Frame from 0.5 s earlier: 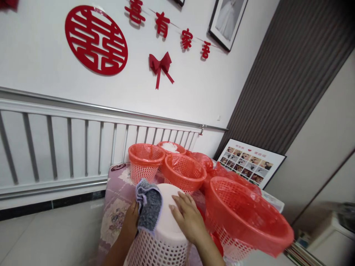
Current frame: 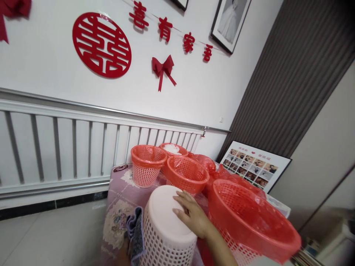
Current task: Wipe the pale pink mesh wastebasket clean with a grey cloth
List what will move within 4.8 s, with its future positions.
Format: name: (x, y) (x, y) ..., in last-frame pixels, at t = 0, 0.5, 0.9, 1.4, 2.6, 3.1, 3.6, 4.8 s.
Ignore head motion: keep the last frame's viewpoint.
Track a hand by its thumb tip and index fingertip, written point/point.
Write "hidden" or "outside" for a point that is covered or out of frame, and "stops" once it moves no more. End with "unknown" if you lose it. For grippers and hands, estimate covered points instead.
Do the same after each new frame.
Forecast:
grey cloth with purple edging: (152, 212) (153, 217) (151, 216) (144, 219) (149, 218) (145, 215) (146, 237) (150, 233)
right hand: (174, 209)/(174, 197) (179, 199)/(180, 190) (179, 199)/(179, 191) (180, 198)/(179, 191) (180, 198)/(179, 191) (180, 199)/(179, 191) (178, 193)/(178, 186) (178, 204)/(179, 196)

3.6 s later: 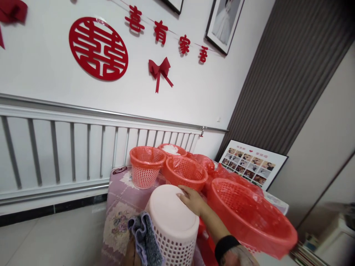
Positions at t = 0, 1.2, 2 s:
left hand: (136, 242)/(139, 233) (143, 235)/(140, 228) unknown
right hand: (177, 193)/(176, 186) (177, 204)/(178, 196) (177, 204)/(178, 197)

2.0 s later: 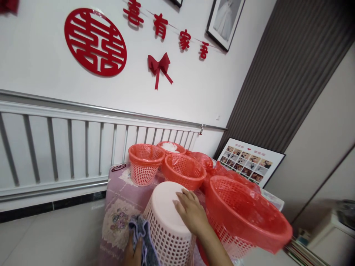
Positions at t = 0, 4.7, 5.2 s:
grey cloth with purple edging: hidden (159, 226) (140, 237)
pale pink mesh wastebasket: (169, 226) (175, 233) (173, 233)

